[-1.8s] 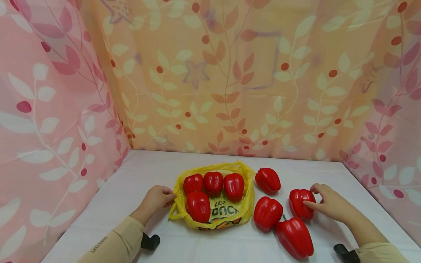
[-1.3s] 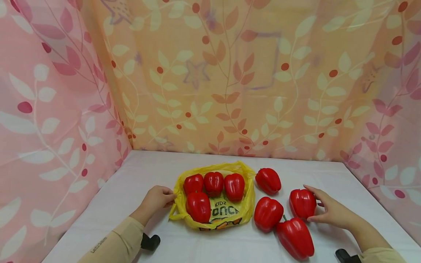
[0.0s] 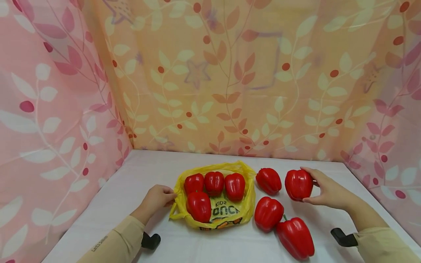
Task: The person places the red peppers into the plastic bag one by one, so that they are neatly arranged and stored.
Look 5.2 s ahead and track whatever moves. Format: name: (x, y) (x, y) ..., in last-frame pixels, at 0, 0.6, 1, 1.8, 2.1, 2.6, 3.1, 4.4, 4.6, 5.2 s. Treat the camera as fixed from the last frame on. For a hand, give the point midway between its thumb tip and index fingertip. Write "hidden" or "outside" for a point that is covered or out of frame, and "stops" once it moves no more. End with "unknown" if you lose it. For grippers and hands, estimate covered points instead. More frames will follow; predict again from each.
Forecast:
red bell pepper: (299, 184) (270, 177) (258, 175) (230, 182) (223, 189) (220, 204) stops
right hand: (302, 186) (273, 178) (259, 175) (231, 182) (225, 189) (224, 197) (220, 199) (223, 192) (229, 185) (260, 167)

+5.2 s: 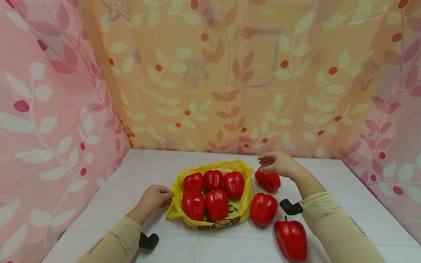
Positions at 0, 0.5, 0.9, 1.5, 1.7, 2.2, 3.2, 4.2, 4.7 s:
red bell pepper: (268, 180) (268, 180) (268, 180) (267, 179) (267, 179) (269, 179) (274, 181) (265, 170) (250, 177)
right hand: (259, 165) (269, 168) (269, 174) (268, 179) (269, 180) (272, 181) (277, 183) (269, 171) (252, 177)

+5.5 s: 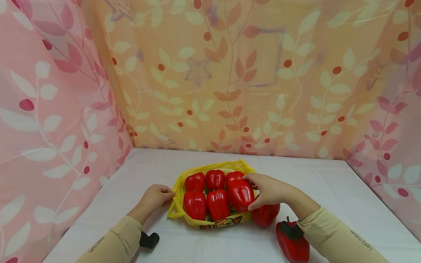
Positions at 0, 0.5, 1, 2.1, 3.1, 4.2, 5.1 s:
red bell pepper: (241, 195) (243, 205) (241, 197) (237, 193) (239, 199) stops
right hand: (243, 195) (245, 206) (243, 196) (239, 194) (241, 199) (253, 188) (292, 214)

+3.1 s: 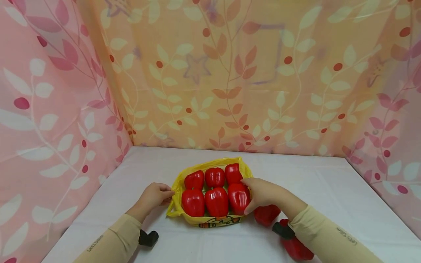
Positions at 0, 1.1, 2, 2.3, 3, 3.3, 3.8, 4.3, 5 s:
red bell pepper: (297, 245) (297, 245) (297, 245) (297, 245) (292, 231) (292, 230) (293, 224) (297, 216) (279, 186)
right hand: (241, 198) (253, 186) (293, 213) (295, 228) (294, 232) (292, 230) (296, 224) (300, 216) (283, 186)

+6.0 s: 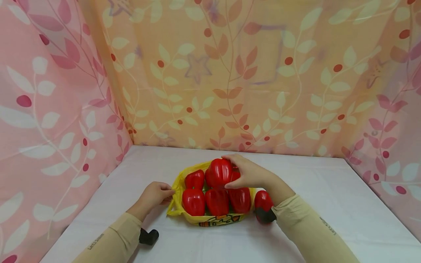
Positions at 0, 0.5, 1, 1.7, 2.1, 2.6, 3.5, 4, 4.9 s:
red bell pepper: (219, 174) (204, 175) (204, 178) stops
right hand: (222, 172) (204, 173) (203, 176) (206, 173) (216, 169) (242, 167) (265, 200) (266, 207) (267, 207)

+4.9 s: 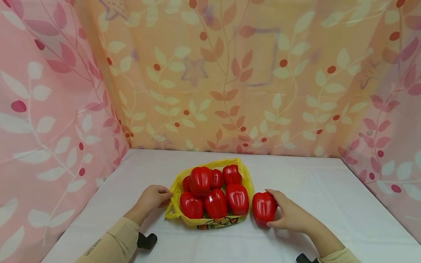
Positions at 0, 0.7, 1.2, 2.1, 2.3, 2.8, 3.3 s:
red bell pepper: (264, 208) (267, 196) (249, 172) (226, 176) (225, 177) stops
right hand: (265, 208) (269, 197) (251, 173) (227, 173) (226, 174) (225, 173) (236, 165)

